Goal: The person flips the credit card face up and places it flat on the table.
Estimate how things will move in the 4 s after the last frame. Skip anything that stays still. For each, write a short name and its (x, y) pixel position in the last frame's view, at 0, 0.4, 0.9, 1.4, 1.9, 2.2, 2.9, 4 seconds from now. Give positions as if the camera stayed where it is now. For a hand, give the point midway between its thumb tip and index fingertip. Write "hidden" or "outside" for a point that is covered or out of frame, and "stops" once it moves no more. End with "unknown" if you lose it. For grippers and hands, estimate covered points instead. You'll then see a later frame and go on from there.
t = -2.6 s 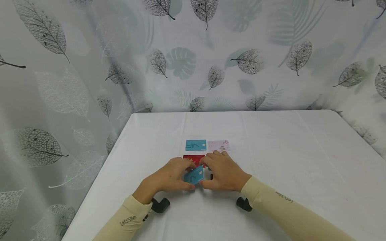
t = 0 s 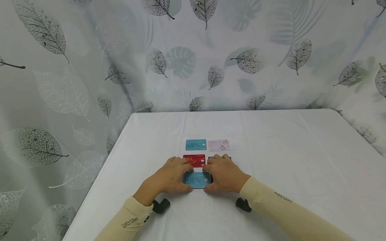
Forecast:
left hand: (194, 182) (202, 180) (216, 180) (222, 181) stops
right hand: (206, 181) (209, 180) (219, 180) (224, 180) (226, 182) (226, 183) (229, 185) (227, 181)

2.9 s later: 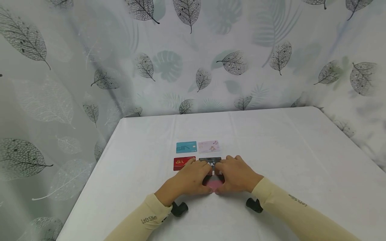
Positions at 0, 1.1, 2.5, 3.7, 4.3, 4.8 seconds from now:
red VIP card with black stripe: (213, 182) (213, 181) (210, 177) stops
left hand: (213, 184) (212, 182) (209, 177) (213, 175) stops
right hand: (219, 185) (217, 181) (215, 179) (214, 179) (214, 178) (216, 171)

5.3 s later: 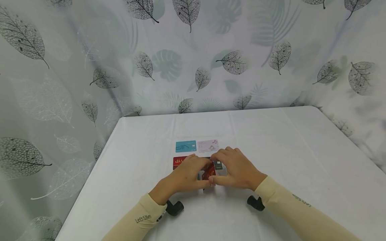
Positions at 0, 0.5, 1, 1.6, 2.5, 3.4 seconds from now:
left hand: (216, 175) (217, 177) (213, 179) (213, 180) (209, 181) (209, 183)
right hand: (212, 169) (216, 175) (219, 175) (218, 179) (220, 181) (220, 183)

